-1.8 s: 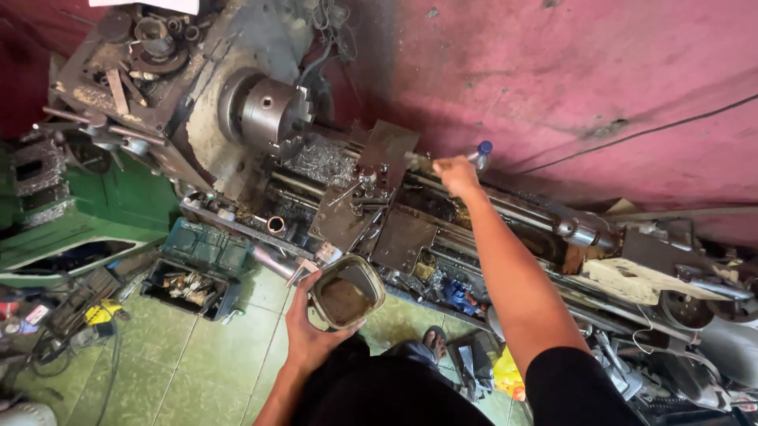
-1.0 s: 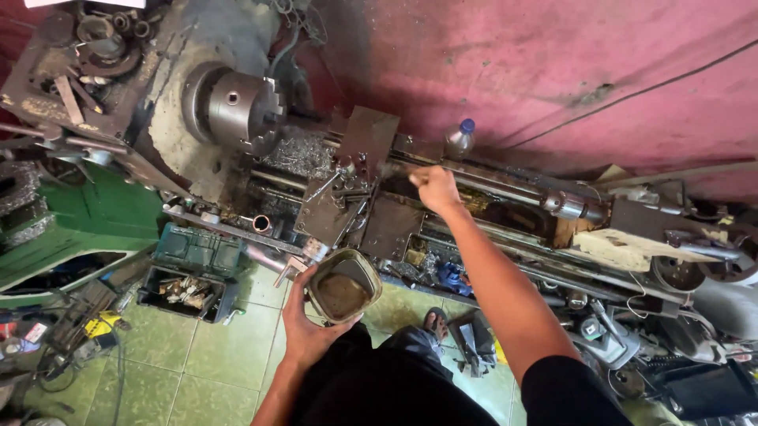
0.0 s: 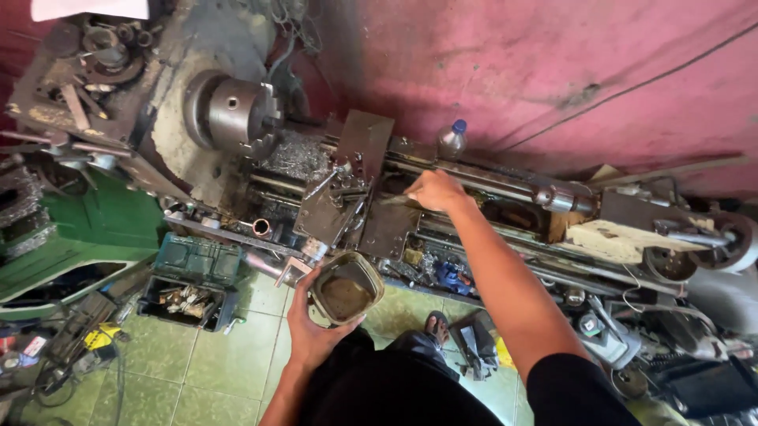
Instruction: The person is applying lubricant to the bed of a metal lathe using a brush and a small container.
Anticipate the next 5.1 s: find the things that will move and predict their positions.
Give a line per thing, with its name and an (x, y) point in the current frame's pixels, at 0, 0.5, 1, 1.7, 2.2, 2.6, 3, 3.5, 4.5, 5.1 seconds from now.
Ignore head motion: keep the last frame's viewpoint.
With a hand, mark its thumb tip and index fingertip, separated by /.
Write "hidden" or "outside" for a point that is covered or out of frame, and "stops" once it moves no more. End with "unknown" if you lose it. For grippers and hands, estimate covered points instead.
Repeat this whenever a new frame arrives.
small square plastic oil container: (347, 289) (344, 287) (353, 286) (394, 277) (421, 282) (437, 288) (430, 291) (429, 294) (401, 300) (394, 295)
paintbrush with red-tipped wooden handle: (405, 196) (413, 191) (442, 204) (491, 226) (467, 287) (476, 289) (487, 290) (481, 300) (505, 245) (465, 230)
left hand: (359, 318)/(318, 268) (359, 317)/(315, 267) (364, 321)/(327, 265) (395, 312)/(374, 251) (415, 317)/(405, 255) (427, 326)/(423, 260) (425, 326)/(419, 263) (419, 328)/(414, 266) (400, 337)/(386, 272) (394, 329)/(376, 265)
right hand: (412, 194)/(404, 194) (423, 189)/(430, 183) (423, 199)/(431, 197) (498, 234)/(509, 236) (472, 287)/(478, 287) (474, 288)/(480, 291) (504, 284)/(507, 290) (488, 290)/(486, 298) (510, 236)/(515, 244) (468, 221)/(473, 225)

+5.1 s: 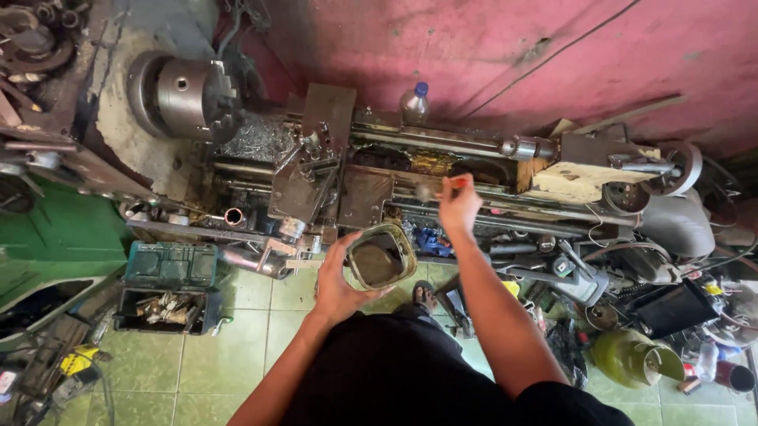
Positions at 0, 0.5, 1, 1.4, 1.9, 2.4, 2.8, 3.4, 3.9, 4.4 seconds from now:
small square plastic oil container: (380, 257) (378, 254) (370, 255) (377, 252) (376, 253) (362, 261) (351, 260) (333, 248) (319, 245) (318, 246)
paintbrush with red-tipped wooden handle: (441, 189) (436, 178) (481, 193) (437, 192) (477, 202) (417, 185) (399, 207) (401, 209) (375, 217) (395, 200)
left hand: (385, 289)/(360, 231) (383, 289)/(357, 229) (377, 288)/(349, 232) (382, 286)/(356, 227) (383, 286)/(355, 229) (375, 292)/(340, 237) (364, 292)/(326, 239) (347, 278)/(300, 236) (340, 270)/(284, 239) (339, 273)/(283, 242)
right hand: (443, 179)/(448, 183) (438, 168)/(442, 172) (486, 187)/(487, 189) (439, 188)/(441, 190) (487, 199)/(485, 201) (417, 180)/(418, 184) (403, 203)/(405, 204) (400, 204)/(402, 207) (370, 216)/(373, 213) (392, 197)/(393, 192)

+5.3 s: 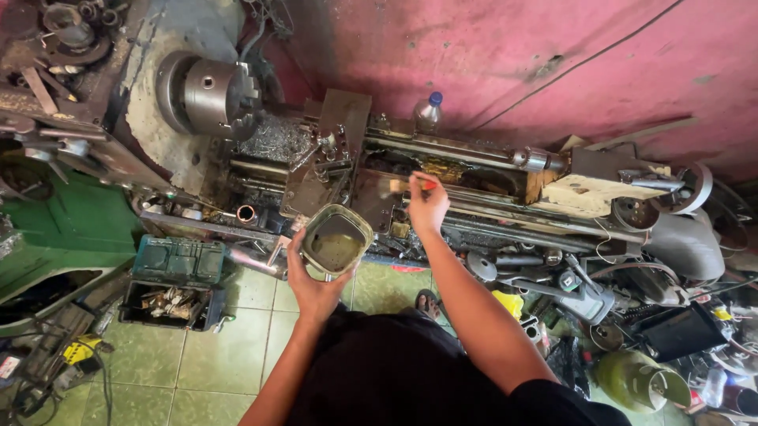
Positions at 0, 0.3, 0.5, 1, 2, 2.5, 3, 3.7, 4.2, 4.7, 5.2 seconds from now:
small square plastic oil container: (336, 239) (335, 239) (332, 242) (331, 244) (321, 242) (321, 242) stops
paintbrush with red-tipped wooden handle: (410, 185) (395, 183) (381, 186) (388, 184) (389, 203) (379, 211) (386, 209) (383, 214) (395, 211) (400, 206) (405, 211)
left hand: (351, 268)/(301, 229) (350, 268)/(301, 228) (348, 270)/(298, 232) (347, 270)/(297, 233) (342, 266)/(286, 232) (340, 269)/(287, 233) stops
right hand: (413, 180)/(412, 175) (395, 176)/(394, 172) (378, 181)/(380, 175) (388, 177)/(388, 173) (387, 196)/(385, 194) (370, 207)/(368, 207) (379, 204)/(378, 203) (375, 208)/(375, 210) (388, 207)/(389, 206) (396, 198)/(399, 200) (403, 206)/(406, 207)

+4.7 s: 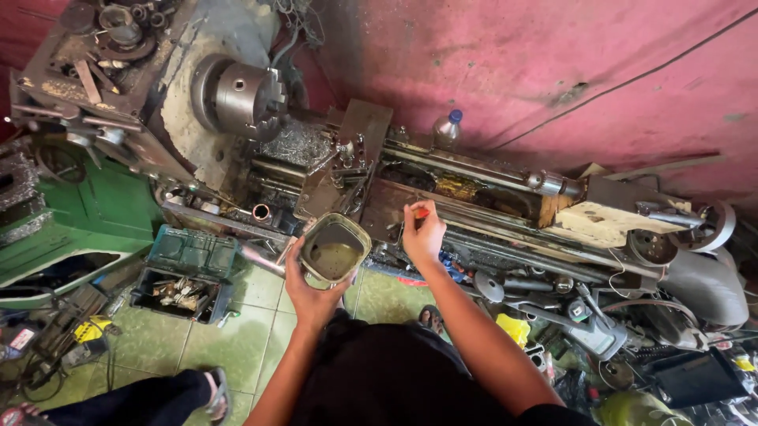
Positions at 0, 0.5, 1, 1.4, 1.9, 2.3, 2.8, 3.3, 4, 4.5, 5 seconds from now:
small square plastic oil container: (334, 248) (336, 247) (332, 247) (333, 246) (336, 245) (341, 244) stops
paintbrush with red-tipped wooden handle: (411, 218) (416, 223) (431, 231) (441, 237) (435, 234) (435, 248) (450, 226) (451, 206) (445, 212) (449, 222) (442, 212)
left hand: (352, 276)/(303, 239) (348, 277)/(303, 235) (348, 277)/(301, 236) (347, 276)/(301, 235) (351, 273)/(305, 233) (357, 271)/(308, 230) stops
right hand: (407, 209)/(410, 212) (414, 217)/(417, 218) (438, 226)/(444, 230) (450, 232)/(454, 235) (442, 227)/(449, 234) (444, 250)/(451, 255) (457, 220)/(463, 229) (457, 202)/(460, 206) (447, 209)/(450, 209) (450, 217)/(452, 212) (445, 209)/(448, 207)

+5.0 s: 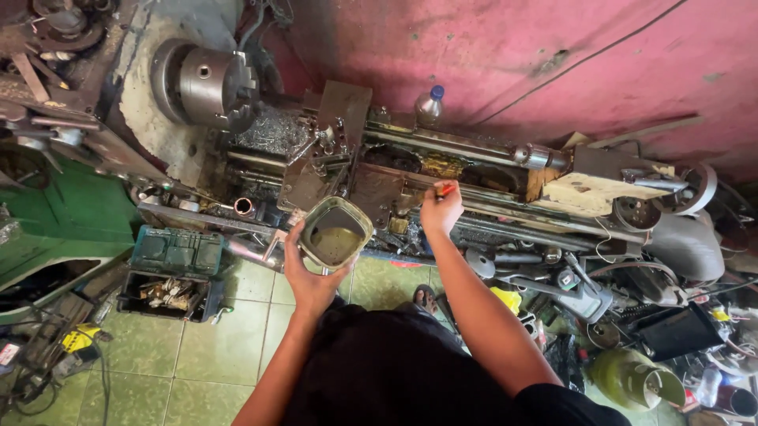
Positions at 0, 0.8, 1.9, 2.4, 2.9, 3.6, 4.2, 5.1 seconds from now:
small square plastic oil container: (336, 233) (338, 238) (387, 232) stops
paintbrush with red-tipped wooden handle: (431, 193) (429, 193) (431, 223) (440, 225) (437, 221) (472, 192) (473, 191) (485, 186)
left hand: (349, 262)/(301, 221) (352, 267)/(306, 224) (389, 265)/(366, 208) (391, 262)/(365, 208) (385, 265)/(360, 210) stops
right hand: (434, 189)/(437, 187) (432, 189)/(429, 191) (427, 219)/(434, 222) (451, 221)/(456, 228) (445, 215)/(455, 218) (481, 186)/(487, 189) (477, 184)/(481, 186) (488, 179)/(489, 183)

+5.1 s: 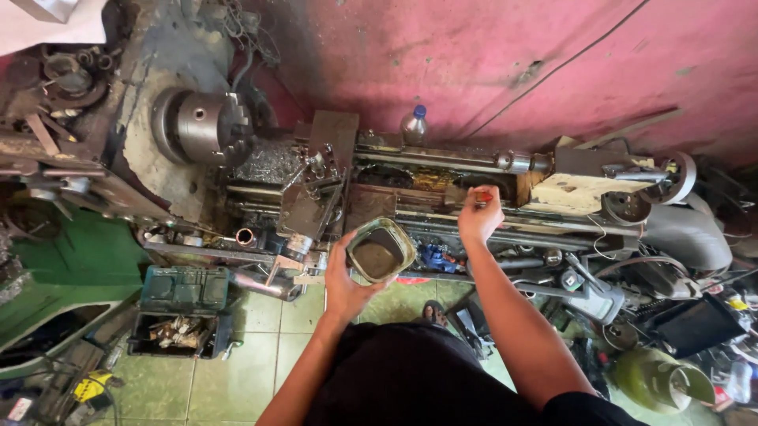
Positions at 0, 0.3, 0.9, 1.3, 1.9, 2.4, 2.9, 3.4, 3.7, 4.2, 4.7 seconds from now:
small square plastic oil container: (380, 251) (380, 253) (380, 252) (383, 247) (381, 245) (380, 241) (394, 194) (390, 194) (385, 195) (379, 196) (378, 197)
paintbrush with red-tipped wooden handle: (473, 196) (472, 202) (469, 203) (459, 198) (469, 200) (463, 200) (461, 201) (458, 196) (455, 193) (462, 193) (454, 189)
left hand: (387, 283)/(355, 232) (386, 282)/(354, 232) (394, 276)/(354, 228) (395, 275)/(356, 228) (393, 274)/(354, 225) (391, 270)/(355, 222) (405, 220)/(375, 180) (403, 214)/(372, 179) (399, 216)/(366, 180) (396, 218)/(359, 183) (392, 218)/(356, 181)
right hand: (475, 190)/(477, 193) (472, 199)/(473, 197) (472, 197)/(472, 194) (462, 194)/(465, 195) (476, 197)/(475, 194) (466, 194)/(472, 196) (460, 196)/(463, 195) (454, 192)/(458, 191) (452, 191)/(456, 189) (464, 188)/(464, 186) (453, 184)/(453, 183)

